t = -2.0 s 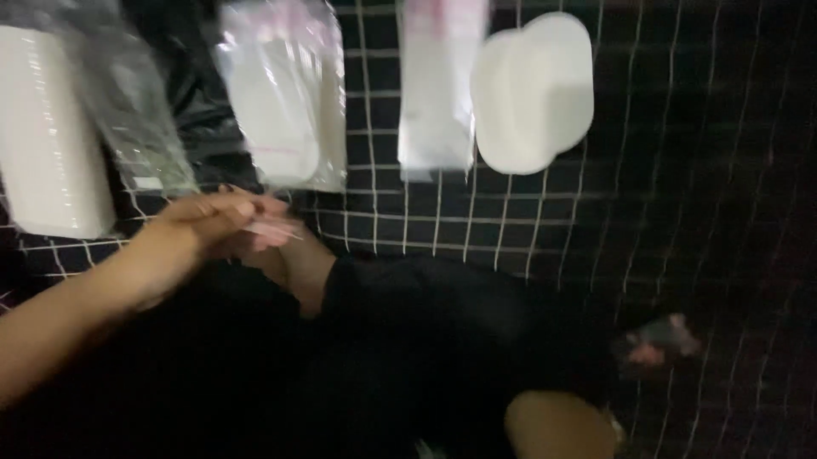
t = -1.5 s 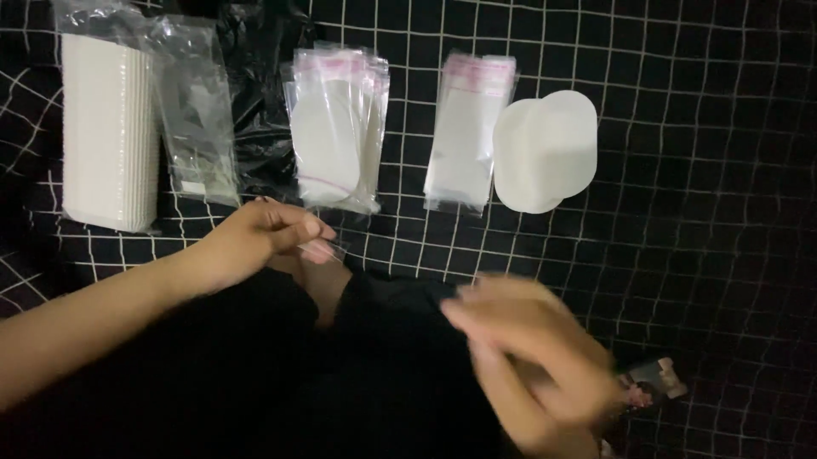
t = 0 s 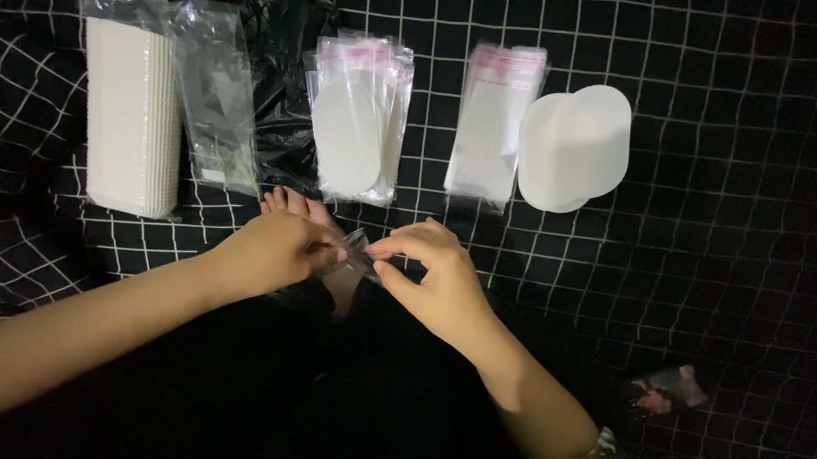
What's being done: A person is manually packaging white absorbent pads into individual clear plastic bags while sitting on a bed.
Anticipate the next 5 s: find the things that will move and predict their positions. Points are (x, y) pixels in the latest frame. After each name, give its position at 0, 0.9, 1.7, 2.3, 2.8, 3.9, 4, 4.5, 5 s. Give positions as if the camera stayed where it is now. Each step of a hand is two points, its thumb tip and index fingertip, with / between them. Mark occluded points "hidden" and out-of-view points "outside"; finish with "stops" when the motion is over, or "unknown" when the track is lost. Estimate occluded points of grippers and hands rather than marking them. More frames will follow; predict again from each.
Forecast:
clear plastic bag: (357, 255) (390, 223) (380, 212) (392, 208) (361, 215) (353, 232) (353, 232) (343, 224) (339, 223)
left hand: (337, 259)/(342, 253) (341, 251)/(356, 228) (336, 229)/(345, 190) (334, 227)/(338, 169) (368, 281)/(374, 181) (355, 255)/(374, 200) (354, 249)/(374, 200) (347, 249)/(357, 187) (341, 250)/(349, 186)
right hand: (380, 264)/(371, 251) (422, 215)/(408, 208) (419, 222)/(415, 211) (416, 224)/(413, 212) (394, 233)/(370, 215) (375, 288)/(361, 222) (376, 290)/(363, 219) (443, 254)/(425, 213) (610, 172)/(648, 147)

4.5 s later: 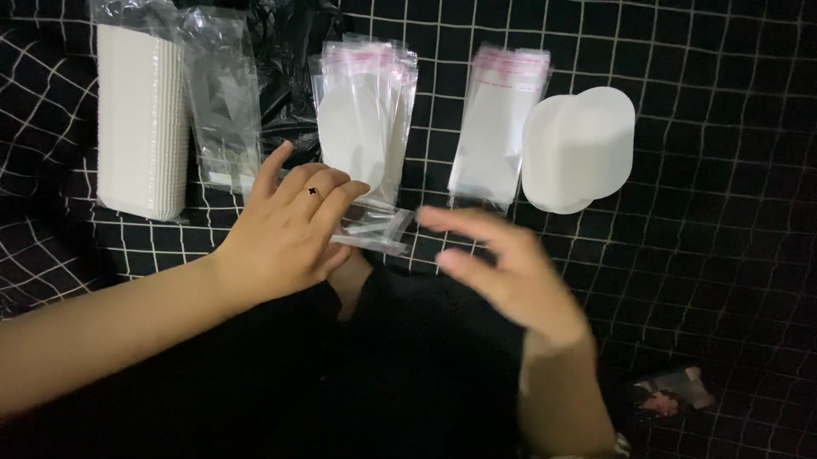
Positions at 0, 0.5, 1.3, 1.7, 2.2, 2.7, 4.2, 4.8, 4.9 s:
white oval absorbent pad: (596, 143) (595, 143) (570, 156) (564, 156) (565, 156) (566, 156) (567, 156) (544, 159) (542, 160)
left hand: (351, 247)/(361, 185) (345, 248)/(353, 185) (339, 246)/(350, 186) (339, 247)/(351, 184) (339, 247)/(352, 184) (338, 247)/(351, 184) (334, 246)/(346, 186) stops
right hand: (446, 252)/(429, 211) (614, 170)/(652, 144) (608, 171)/(615, 157) (539, 176)/(549, 160) (535, 177)/(543, 160) (537, 178)/(542, 161) (557, 168)/(559, 162) (518, 199)/(549, 168) (522, 200)/(550, 172)

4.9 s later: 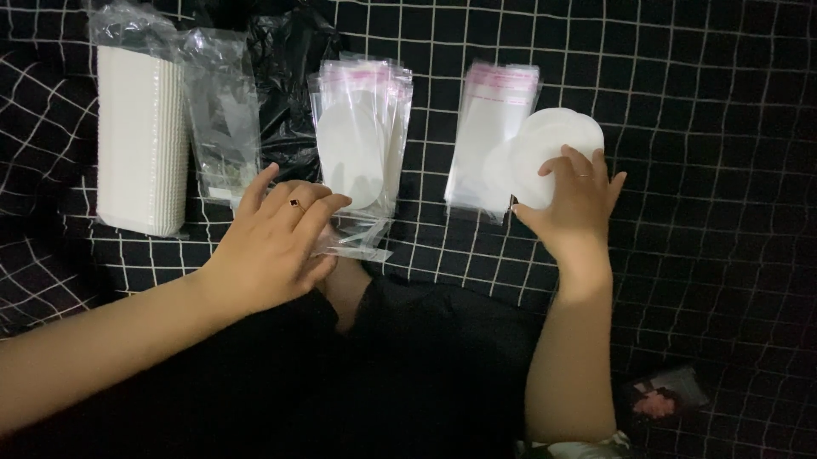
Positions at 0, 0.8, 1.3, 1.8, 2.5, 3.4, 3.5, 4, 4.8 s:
white oval absorbent pad: (534, 170) (523, 184) (480, 219) (454, 241) (416, 253) (394, 248) (391, 248) (388, 252) (381, 244)
left hand: (333, 258)/(343, 200) (336, 258)/(342, 201) (339, 257)/(344, 200) (339, 259)/(344, 197) (336, 259)/(352, 201) (341, 264)/(361, 207) stops
right hand: (516, 209)/(542, 181) (504, 217)/(551, 167) (473, 240)/(492, 200) (450, 259)/(452, 224) (413, 268)/(415, 239) (403, 262)/(392, 237) (401, 261)/(392, 235) (402, 273)/(389, 232) (391, 258)/(397, 242)

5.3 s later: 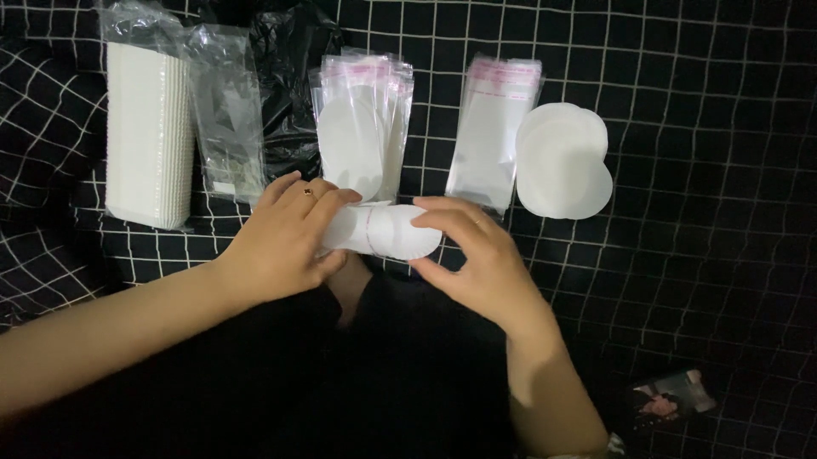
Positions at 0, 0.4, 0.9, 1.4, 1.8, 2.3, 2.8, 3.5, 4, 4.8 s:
clear plastic bag: (334, 227) (334, 228) (336, 235) (335, 237) (332, 238) (330, 238) (406, 178) (386, 203) (381, 202) (381, 252)
white oval absorbent pad: (380, 229) (372, 229) (351, 236) (339, 237) (331, 237) (321, 234) (396, 175) (367, 200) (366, 200) (379, 249)
left hand: (342, 253)/(354, 199) (343, 254)/(357, 201) (348, 261)/(363, 209) (353, 268)/(371, 216) (357, 267)/(375, 216) (360, 264)/(379, 207) (293, 150)/(315, 128) (303, 164)/(321, 137) (300, 162)/(315, 133) (361, 224)/(377, 175)
right hand: (414, 262)/(413, 224) (429, 243)/(427, 238) (405, 244)/(397, 246) (389, 253)/(377, 249) (387, 255)/(372, 248) (403, 280)/(363, 241) (497, 217)/(478, 189) (435, 234)/(425, 205) (442, 223)/(432, 199) (382, 271)/(375, 217)

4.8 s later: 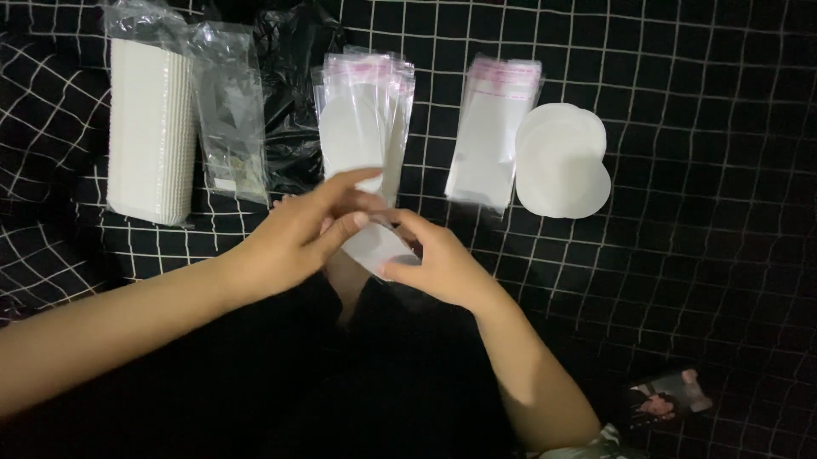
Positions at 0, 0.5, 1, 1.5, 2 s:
clear plastic bag: (380, 249) (395, 239) (385, 241) (371, 214) (406, 208)
white oval absorbent pad: (379, 246) (394, 228) (378, 231) (359, 198) (396, 199)
left hand: (362, 220)/(377, 172) (382, 234)/(375, 224) (370, 223)/(378, 224) (344, 182)/(347, 184) (340, 210)/(343, 188)
right hand: (382, 268)/(375, 214) (383, 244)/(394, 209) (395, 228)/(384, 229) (398, 230)/(397, 240) (449, 208)/(448, 195)

